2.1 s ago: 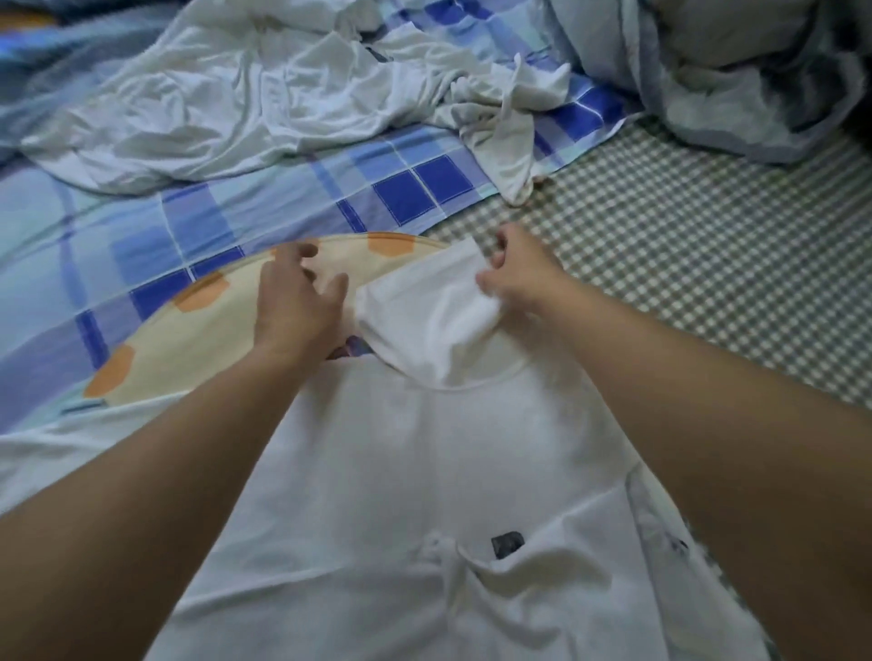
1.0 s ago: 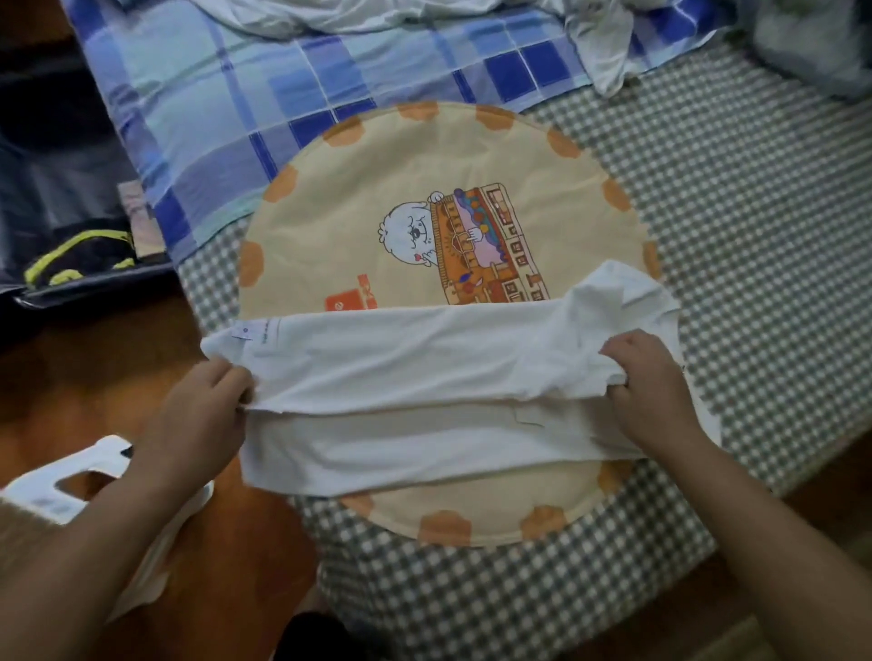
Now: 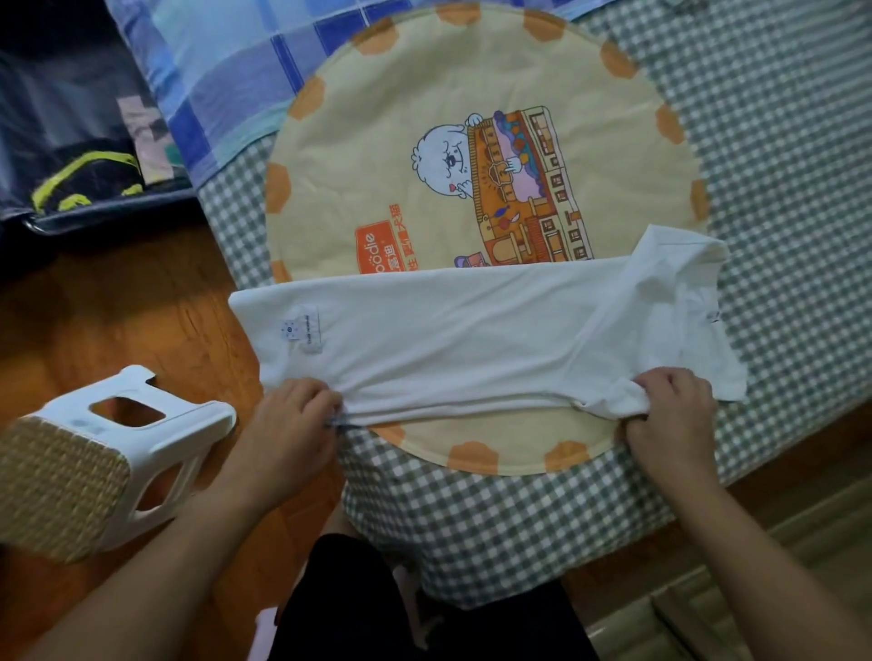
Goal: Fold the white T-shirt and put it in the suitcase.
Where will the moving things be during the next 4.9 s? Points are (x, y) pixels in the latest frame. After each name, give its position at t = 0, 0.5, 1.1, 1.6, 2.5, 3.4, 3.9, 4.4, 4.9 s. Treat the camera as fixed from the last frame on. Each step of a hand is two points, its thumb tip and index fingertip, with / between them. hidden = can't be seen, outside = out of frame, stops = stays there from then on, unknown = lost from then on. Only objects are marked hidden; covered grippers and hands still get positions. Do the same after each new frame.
white T-shirt with hem patch: (490, 338) (491, 331) (501, 337) (508, 344) (507, 337) (484, 337) (489, 325) stops
left hand: (320, 429)/(329, 407) (333, 409)/(342, 399) (468, 411)/(470, 388) (621, 447)/(640, 442) (459, 267)/(453, 258) (605, 373)/(617, 344) (567, 306)/(576, 286) (574, 291)/(576, 288) (565, 271)/(557, 264)
right hand: (649, 421)/(640, 398) (688, 399)/(677, 403) (692, 430)/(670, 407) (699, 303)/(701, 316) (704, 351)/(698, 346) (706, 268)/(707, 256) (675, 305)/(692, 274) (661, 291)/(658, 270) (688, 266)/(700, 265)

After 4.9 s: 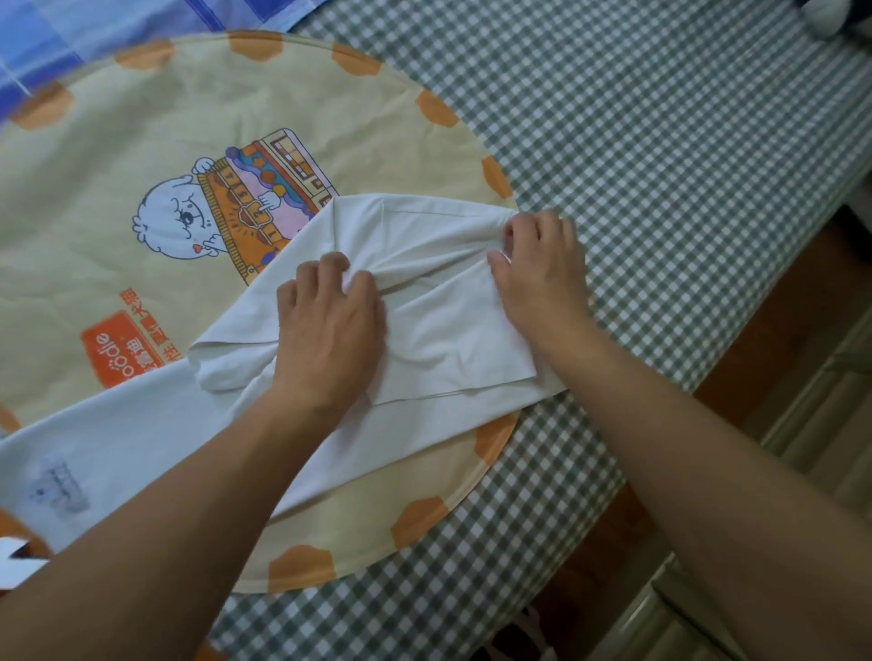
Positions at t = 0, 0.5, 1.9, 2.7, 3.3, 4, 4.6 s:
white T-shirt with hem patch: (279, 388) (299, 395) (303, 406) (303, 391) (322, 403) (281, 407) (277, 404)
left hand: (359, 300)/(350, 295) (307, 319)/(298, 300) (242, 536)/(251, 520) (423, 471)/(432, 397) (432, 529)/(453, 486) (364, 405)/(371, 422) (369, 381)/(369, 357)
right hand: (496, 251)/(511, 245) (402, 367)/(395, 312) (577, 469)/(598, 441) (566, 267)/(576, 246) (544, 478)/(536, 484) (502, 324)/(508, 324) (468, 308)/(479, 298)

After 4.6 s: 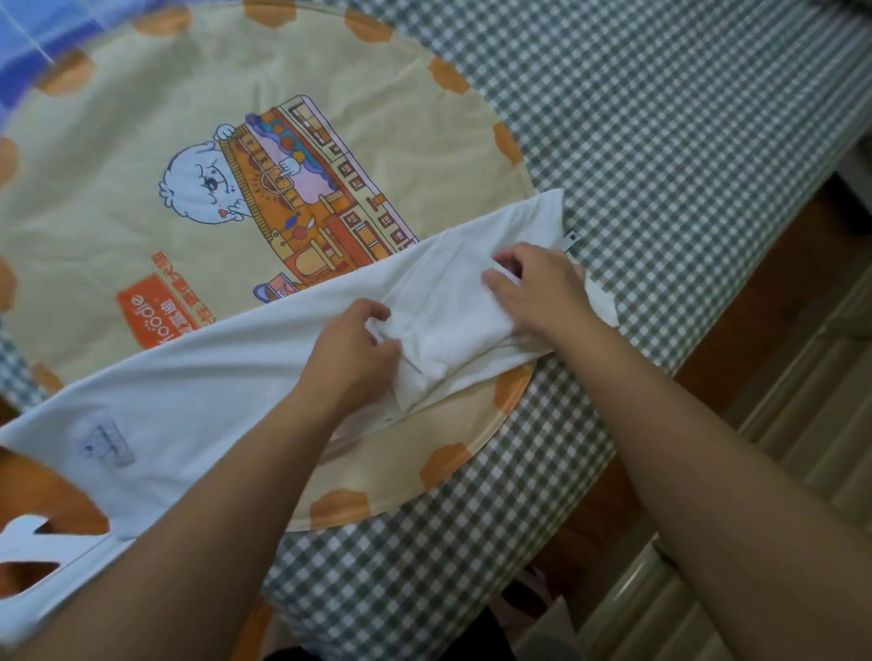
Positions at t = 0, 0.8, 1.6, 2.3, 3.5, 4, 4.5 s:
white T-shirt with hem patch: (307, 361) (294, 369) (324, 370) (328, 336) (258, 258) (343, 250) (363, 256)
left hand: (394, 337)/(392, 316) (388, 342)/(366, 304) (455, 379)/(438, 324) (83, 334)/(64, 352) outside (260, 255)/(236, 216) (409, 284)/(397, 224)
right hand: (484, 267)/(493, 260) (507, 258)/(520, 275) (452, 291)/(459, 235) (371, 221)/(410, 236) (153, 226)/(178, 190) (432, 239)/(427, 219) (525, 218)/(548, 216)

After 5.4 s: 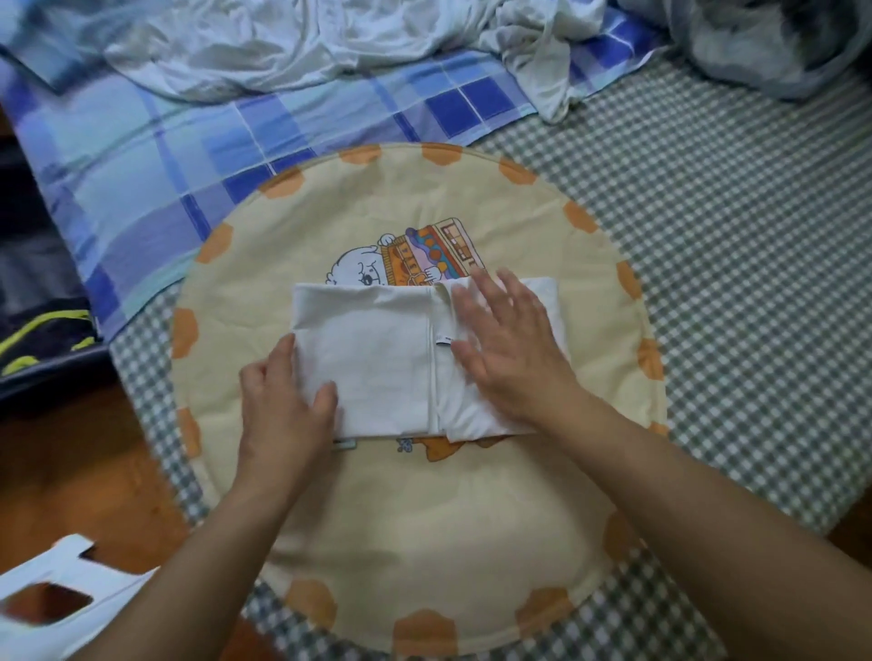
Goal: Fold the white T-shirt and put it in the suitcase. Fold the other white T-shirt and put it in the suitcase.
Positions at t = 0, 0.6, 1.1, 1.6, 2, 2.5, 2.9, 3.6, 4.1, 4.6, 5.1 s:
white T-shirt with hem patch: (429, 361) (503, 318) (515, 363) (448, 391) (448, 395) (353, 454) outside (14, 267) (38, 286) (38, 286) hidden
white T-shirt with small black logo: (266, 41) (266, 41) (266, 41) (266, 41) (266, 41) (266, 41) (266, 41) (266, 41) (266, 41) (266, 41) outside
left hand: (328, 385)/(290, 338) (570, 347)/(544, 279) (521, 315)/(512, 275) (376, 345)/(371, 341) (439, 366)/(447, 315) (318, 422)/(342, 377) outside outside outside outside (133, 67)/(149, 57)
right hand: (457, 337)/(461, 285) (555, 283)/(525, 290) (573, 346)/(571, 303) (525, 366)/(530, 331) (460, 399)/(510, 381) (400, 461)/(421, 434) outside (40, 263)/(31, 255) outside/(10, 282) outside (103, 51)/(89, 32)

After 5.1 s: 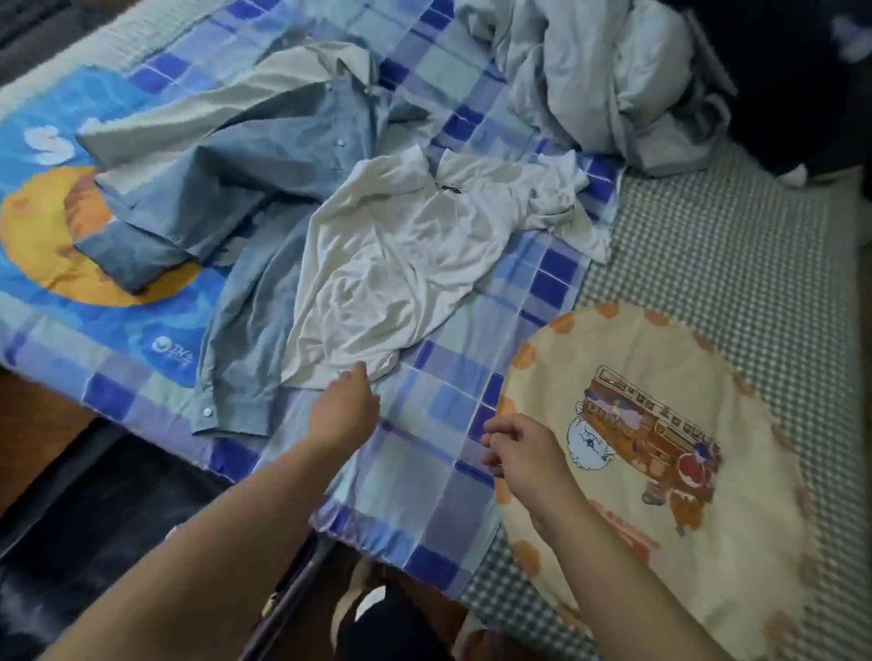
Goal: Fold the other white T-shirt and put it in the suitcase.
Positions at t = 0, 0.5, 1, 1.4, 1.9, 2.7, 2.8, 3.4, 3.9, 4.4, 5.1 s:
white T-shirt with small black logo: (388, 266) (408, 266) (526, 508) (848, 356) outside outside outside (800, 431) outside (783, 449) (602, 527)
left hand: (372, 396)/(362, 377) (404, 342)/(417, 349) unknown
right hand: (499, 442)/(483, 435) (531, 474)/(512, 465) (700, 540)/(674, 558) outside unknown

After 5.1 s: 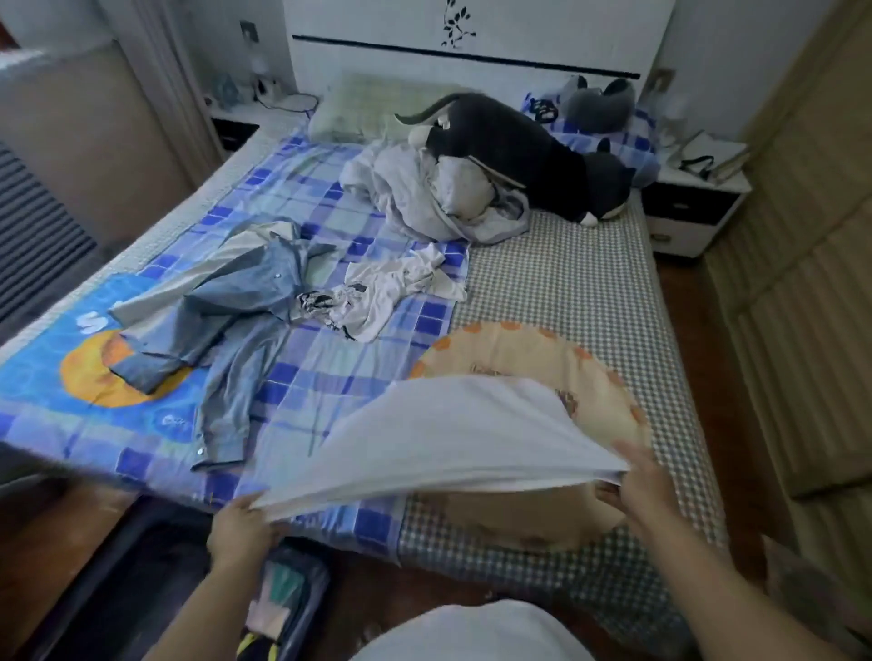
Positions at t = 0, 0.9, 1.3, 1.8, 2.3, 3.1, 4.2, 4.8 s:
white T-shirt with small black logo: (450, 439) (559, 167) (556, 123) (495, 424) (574, 398) (593, 382) (547, 377) (590, 168)
left hand: (274, 525)/(272, 507) outside (255, 25)/outside (355, 471)/(355, 476) (481, 417)/(504, 418) (556, 365)/(537, 348) (495, 342)/(505, 343) (387, 111)/(382, 112)
right hand: (621, 459)/(611, 443) outside outside (668, 510)/(662, 504) (556, 463)/(546, 425) (580, 339)/(549, 332) (596, 242)/(573, 247) outside

